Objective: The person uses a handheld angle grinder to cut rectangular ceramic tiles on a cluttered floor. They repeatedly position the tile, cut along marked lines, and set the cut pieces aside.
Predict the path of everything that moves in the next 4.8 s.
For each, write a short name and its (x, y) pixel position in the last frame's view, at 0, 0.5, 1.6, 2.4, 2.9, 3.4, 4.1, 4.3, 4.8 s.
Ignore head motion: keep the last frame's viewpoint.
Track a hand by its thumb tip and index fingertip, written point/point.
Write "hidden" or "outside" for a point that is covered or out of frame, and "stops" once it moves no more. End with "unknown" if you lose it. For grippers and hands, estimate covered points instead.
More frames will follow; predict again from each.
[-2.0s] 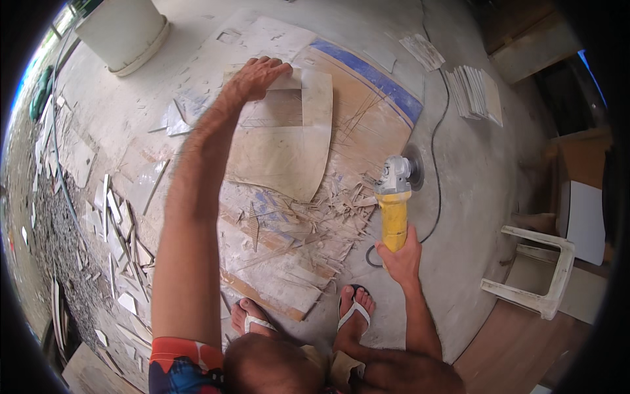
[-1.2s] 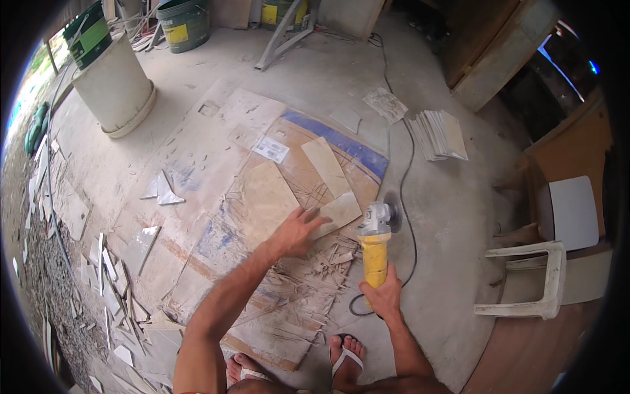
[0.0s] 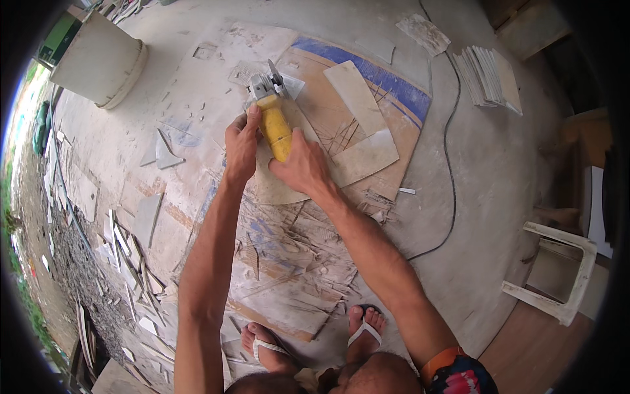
yellow angle grinder: (273, 113) (271, 114) (271, 116) (274, 116) (276, 119) (277, 121) (283, 127) stops
left hand: (253, 105)/(263, 111) (252, 105)/(263, 111) (253, 105)/(258, 113) (256, 106)/(258, 112) (257, 109)/(260, 116) (259, 112)/(262, 119) (264, 119)/(267, 128) stops
right hand: (277, 160)/(294, 142) (276, 159)/(294, 142) (278, 160)/(295, 143) (282, 162)/(299, 145) (284, 166)/(301, 148) (286, 168)/(301, 150) (289, 177)/(307, 158) stops

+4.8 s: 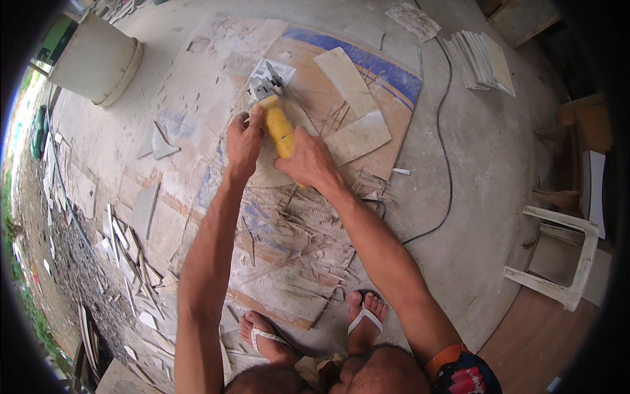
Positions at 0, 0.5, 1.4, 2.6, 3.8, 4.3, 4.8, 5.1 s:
yellow angle grinder: (275, 113) (278, 118) (284, 125) (289, 135) (296, 146) (300, 151) (303, 156) (305, 160)
left hand: (255, 105)/(260, 114) (259, 110)/(262, 119) (265, 118)/(265, 125) (272, 128)/(272, 134) (279, 140)/(278, 145) (282, 146)/(280, 149) (286, 152)/(283, 154) (288, 155)/(285, 157)
right hand: (284, 160)/(298, 141) (283, 166)/(301, 147) (291, 175)/(308, 156) (296, 186)/(314, 165) (305, 196)/(322, 176) (308, 201)/(324, 182) (313, 206)/(328, 186) (314, 211)/(330, 192)

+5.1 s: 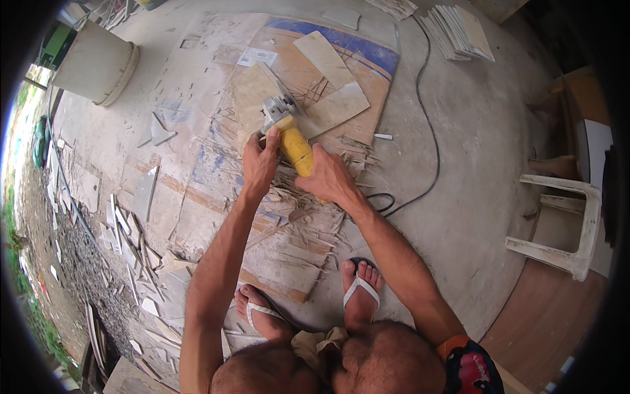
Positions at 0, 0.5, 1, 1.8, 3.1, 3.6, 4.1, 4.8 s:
yellow angle grinder: (290, 132) (294, 138) (277, 113) (251, 83) (253, 86) (264, 97) (259, 90) (266, 100)
left hand: (274, 128)/(273, 134) (278, 135)/(274, 141) (260, 109)/(259, 118) (242, 71)/(232, 87) (243, 72)/(231, 91) (258, 83)/(243, 100) (252, 77)/(239, 95) (258, 86)/(243, 102)
right hand: (301, 179)/(316, 162) (306, 184)/(321, 166) (288, 159)/(303, 143) (256, 116)/(270, 103) (257, 120)/(270, 109) (268, 135)/(284, 120) (261, 129)/(278, 115) (271, 139)/(287, 124)

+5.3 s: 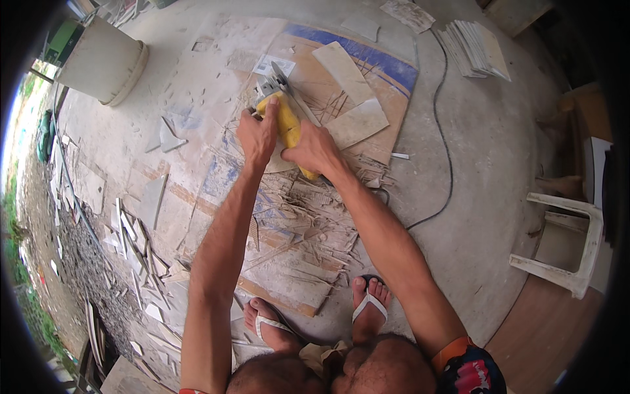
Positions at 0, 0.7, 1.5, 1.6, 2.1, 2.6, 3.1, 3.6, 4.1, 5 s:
yellow angle grinder: (283, 112) (289, 118) (295, 128) (297, 131) (291, 120) (293, 127) (303, 138) (294, 125) (306, 144) (304, 142)
left hand: (276, 97)/(258, 113) (281, 102)/(260, 114) (286, 114)/(265, 122) (289, 118)/(266, 125) (282, 105)/(257, 115) (285, 112)/(262, 121) (294, 125)/(270, 132) (285, 110)/(261, 120) (296, 132)/(274, 139) (297, 129)/(273, 138)
right hand: (288, 155)/(303, 138) (294, 159)/(309, 143) (300, 172)/(316, 152) (302, 175)/(318, 155) (295, 162)/(310, 145) (298, 171)/(314, 150) (308, 183)/(324, 163) (298, 169)/(314, 150) (310, 189)/(326, 167) (309, 187)/(326, 167)

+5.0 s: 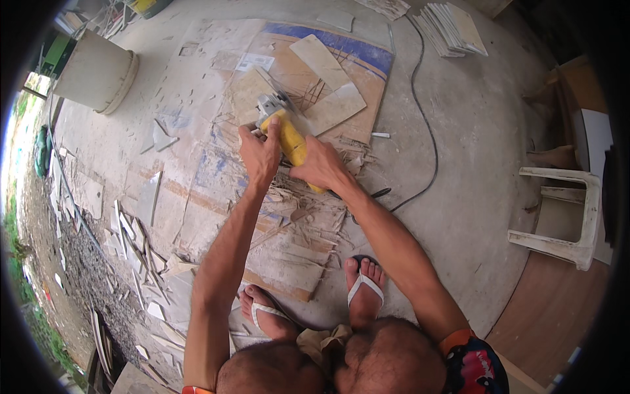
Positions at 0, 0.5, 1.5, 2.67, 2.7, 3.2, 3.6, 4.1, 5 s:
yellow angle grinder: (286, 130) (293, 139) (293, 139) (295, 144) (292, 143) (298, 148) (365, 138) (392, 143) (404, 149)
beige ceramic tile with rectangular cutout: (277, 109) (277, 109) (277, 109) (277, 109) (277, 109) (277, 109) (277, 113) (291, 119) (295, 127)
left hand: (277, 118)/(257, 129) (283, 128)/(264, 137) (283, 128)/(263, 137) (284, 132)/(264, 140) (282, 132)/(263, 141) (278, 141)/(266, 143) (264, 133)/(238, 142) (279, 128)/(263, 148) (253, 134)/(260, 138)
right hand: (294, 172)/(309, 152) (302, 182)/(317, 162) (302, 182)/(316, 162) (303, 185)/(317, 165) (302, 186)/(316, 165) (311, 191)/(322, 170) (352, 180)/(366, 165) (369, 182)/(381, 170) (381, 186)/(392, 177)

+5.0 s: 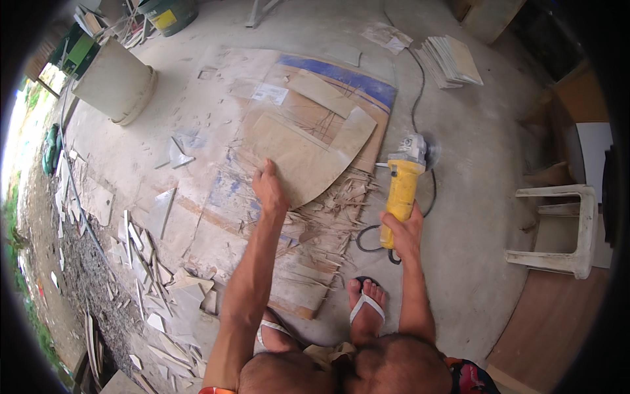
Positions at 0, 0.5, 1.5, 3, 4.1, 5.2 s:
yellow angle grinder: (405, 177) (377, 166) (313, 139) (316, 139) (320, 148) (324, 160)
beige ceramic tile with rectangular cutout: (305, 156) (295, 139) (308, 141) stops
left hand: (266, 160)/(273, 164) (286, 159)/(289, 163) (305, 131)/(305, 136) (307, 131)/(303, 140) (311, 140)/(305, 149) (315, 152)/(307, 161)
right hand: (383, 212)/(394, 203) (361, 209)/(371, 198) (309, 179)/(328, 164) (312, 180)/(330, 165) (316, 189)/(333, 175) (319, 201)/(337, 187)

